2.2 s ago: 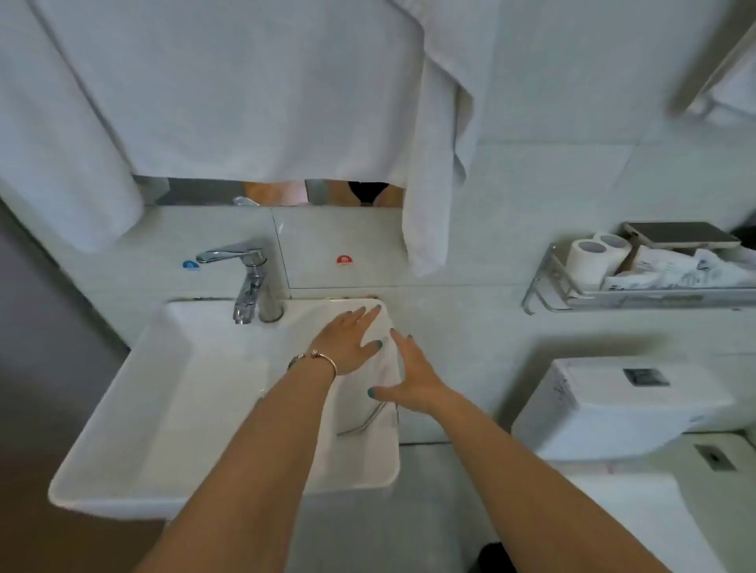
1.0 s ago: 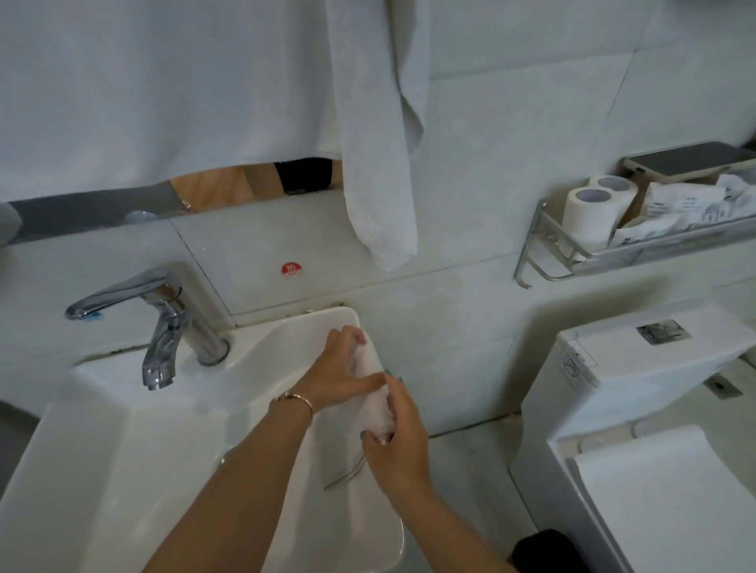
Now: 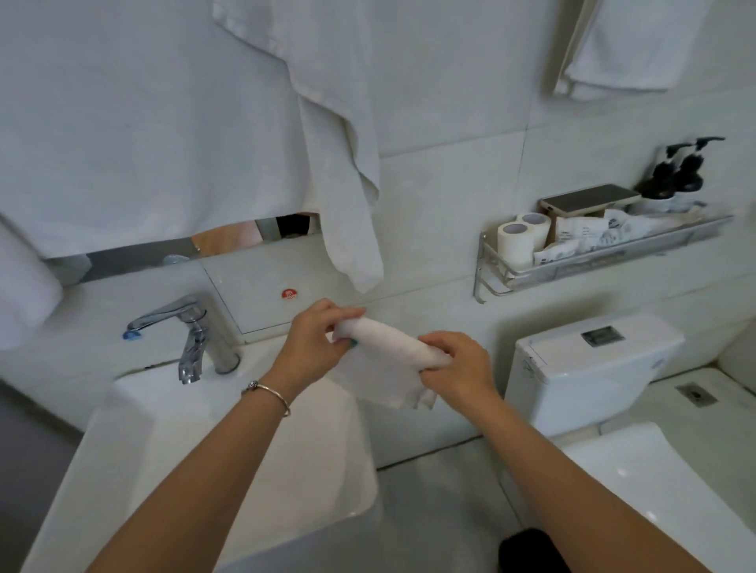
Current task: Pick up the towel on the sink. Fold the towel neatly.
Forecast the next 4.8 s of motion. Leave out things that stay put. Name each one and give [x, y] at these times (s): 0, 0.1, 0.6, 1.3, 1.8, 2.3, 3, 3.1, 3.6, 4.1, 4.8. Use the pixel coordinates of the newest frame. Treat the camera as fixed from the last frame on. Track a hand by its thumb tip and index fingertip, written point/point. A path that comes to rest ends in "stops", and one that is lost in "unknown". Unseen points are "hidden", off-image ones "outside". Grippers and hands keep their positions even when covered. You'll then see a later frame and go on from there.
small white towel: [385, 362] [399, 365] [520, 385] [585, 325] [650, 337] outside outside outside outside outside outside
left hand: [351, 340]/[360, 308] [370, 342]/[377, 309] [486, 340]/[479, 327] [567, 304]/[565, 266] [629, 309]/[616, 288] outside outside outside outside outside outside
right hand: [426, 374]/[417, 343] [424, 380]/[432, 336] [531, 372]/[534, 312] [622, 337]/[636, 295] [713, 340]/[714, 324] outside outside outside outside outside outside

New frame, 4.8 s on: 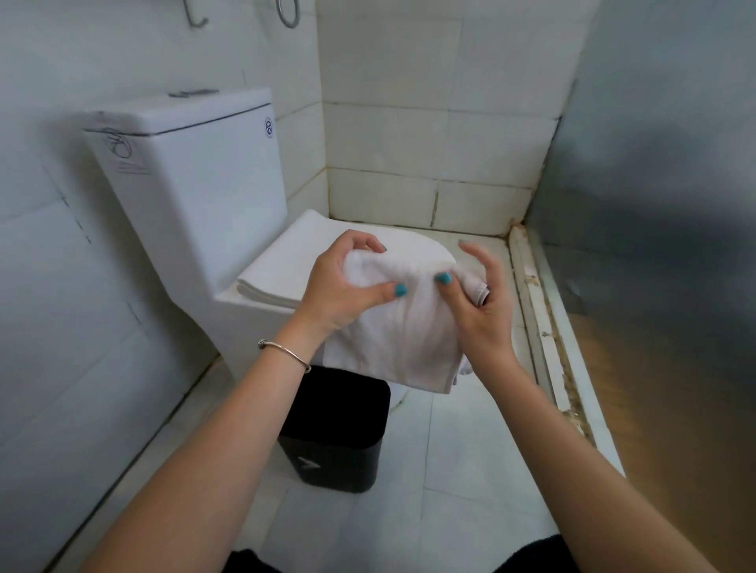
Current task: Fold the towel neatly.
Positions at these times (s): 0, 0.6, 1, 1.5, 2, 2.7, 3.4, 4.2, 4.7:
small white towel: [402, 321] [434, 432] [430, 416] [404, 383] [435, 376] [410, 350] [399, 385] [414, 381] [472, 383]
left hand: [401, 288]/[377, 254] [427, 369]/[389, 303] [436, 366]/[401, 291] [407, 342]/[383, 289] [440, 341]/[420, 286] [402, 309]/[376, 267] [393, 331]/[370, 296] [406, 320]/[380, 274] [387, 385]/[385, 335]
right hand: [440, 275]/[458, 246] [448, 393]/[489, 317] [449, 381]/[475, 330] [423, 358]/[442, 315] [446, 356]/[474, 311] [430, 320]/[448, 281] [424, 395]/[424, 329] [420, 394]/[448, 301] [475, 369]/[488, 307]

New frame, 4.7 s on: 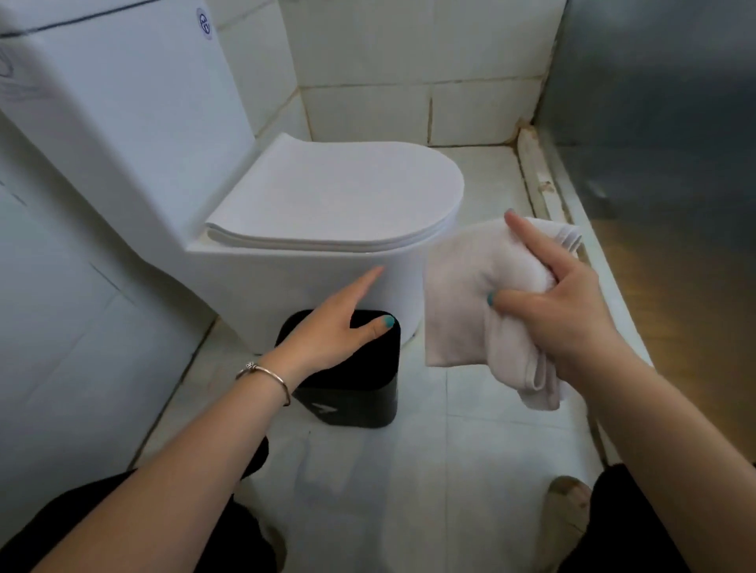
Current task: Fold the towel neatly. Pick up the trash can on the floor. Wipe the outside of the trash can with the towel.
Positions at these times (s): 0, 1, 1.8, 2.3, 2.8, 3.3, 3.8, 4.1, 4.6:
small white towel: [494, 305] [524, 299] [513, 364] [489, 425] [452, 430] [445, 433] [419, 424] [435, 429] [416, 418]
black plastic trash can: [345, 372] [330, 362] [376, 435] [373, 431] [371, 416] stops
left hand: [391, 320]/[382, 264] [380, 375]/[382, 324] [381, 418]/[360, 371] [407, 458]/[375, 366] [407, 438]/[380, 351] [405, 436]/[392, 352] [406, 439]/[385, 355] stops
right hand: [497, 287]/[509, 206] [516, 283]/[536, 208] [510, 347]/[500, 278] [483, 441]/[478, 382] [435, 417]/[472, 377] [439, 414]/[453, 385] [409, 417]/[424, 379] [428, 418]/[443, 383] [404, 410]/[420, 373]

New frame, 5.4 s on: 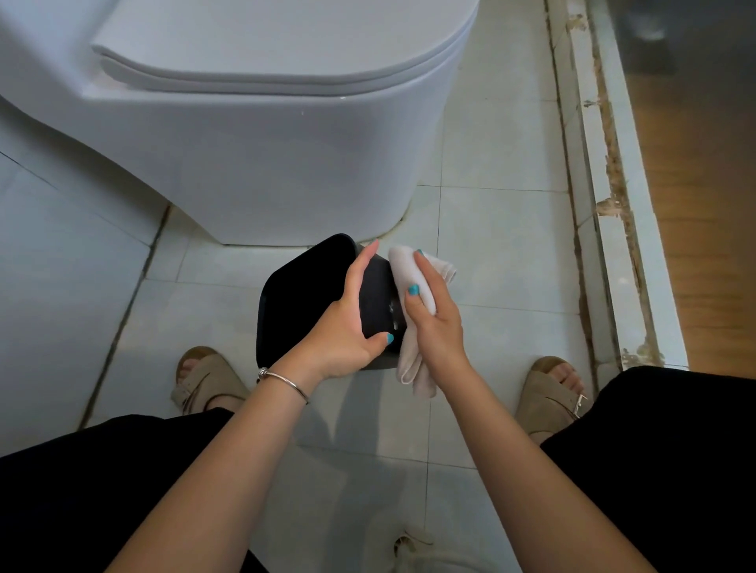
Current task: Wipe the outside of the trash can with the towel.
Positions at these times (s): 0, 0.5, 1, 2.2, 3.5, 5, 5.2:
small white towel: [413, 310] [418, 309] [378, 303] [400, 300] [377, 277] [352, 287] [356, 292]
left hand: [388, 330]/[377, 237] [380, 336]/[372, 236] [381, 332]/[346, 234] [366, 340]/[335, 256] [381, 339]/[351, 253] [356, 337]/[314, 253] [350, 347]/[313, 263]
right hand: [409, 283]/[417, 251] [405, 289]/[420, 250] [362, 287]/[369, 244] [389, 269]/[406, 237] [366, 253]/[374, 214] [332, 279]/[336, 235] [342, 294]/[349, 245]

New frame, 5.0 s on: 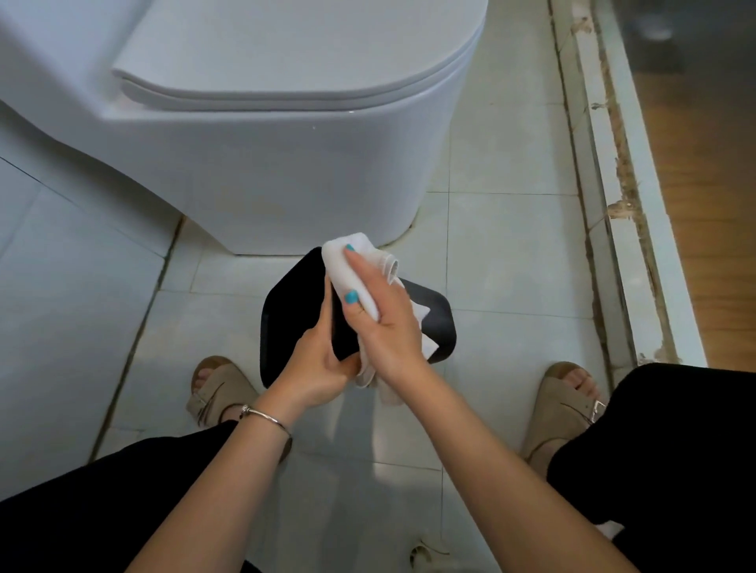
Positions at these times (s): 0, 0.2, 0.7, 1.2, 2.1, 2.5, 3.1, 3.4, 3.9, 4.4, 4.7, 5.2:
small white towel: [366, 298] [370, 302] [409, 312] [395, 316] [360, 330] [422, 336] [382, 312] [383, 296] [409, 311] [445, 316] [403, 269] [426, 296]
black plastic trash can: [348, 319] [348, 321] [343, 317] [344, 316] [346, 325] [343, 325] [349, 314] [348, 308] [340, 314] [332, 311] stops
left hand: [370, 347]/[327, 265] [365, 357]/[326, 274] [365, 349]/[323, 273] [355, 346]/[322, 268] [356, 357]/[328, 287] [350, 352]/[320, 278] [376, 345]/[362, 267] [377, 335]/[357, 251] [364, 351]/[335, 271] [349, 343]/[321, 267] [360, 347]/[335, 270] [359, 349]/[331, 271]
right hand: [346, 291]/[349, 247] [356, 304]/[362, 256] [390, 301]/[396, 266] [382, 333]/[383, 293] [351, 364]/[335, 324] [413, 353]/[406, 318] [361, 319]/[373, 268] [370, 284]/[380, 252] [399, 287]/[405, 259] [444, 290]/[454, 270] [419, 231]/[418, 208] [447, 253]/[450, 228]

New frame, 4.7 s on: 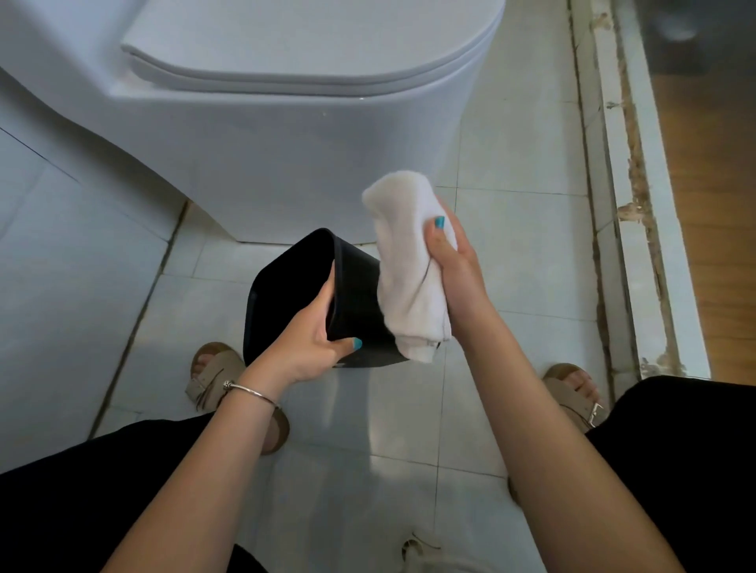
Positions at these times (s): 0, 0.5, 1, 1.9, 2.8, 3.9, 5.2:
small white towel: [409, 262] [430, 291] [401, 311] [413, 319] [371, 302] [397, 306] [368, 296]
left hand: [361, 339]/[340, 260] [360, 341]/[335, 261] [359, 344]/[337, 266] [340, 341]/[327, 272] [346, 334]/[327, 263] [356, 333]/[335, 263] [361, 343]/[338, 266]
right hand: [427, 223]/[426, 201] [454, 248]/[458, 222] [383, 295]/[420, 245] [401, 312]/[415, 279] [361, 302]/[367, 262] [387, 296]/[396, 265] [353, 276]/[365, 243]

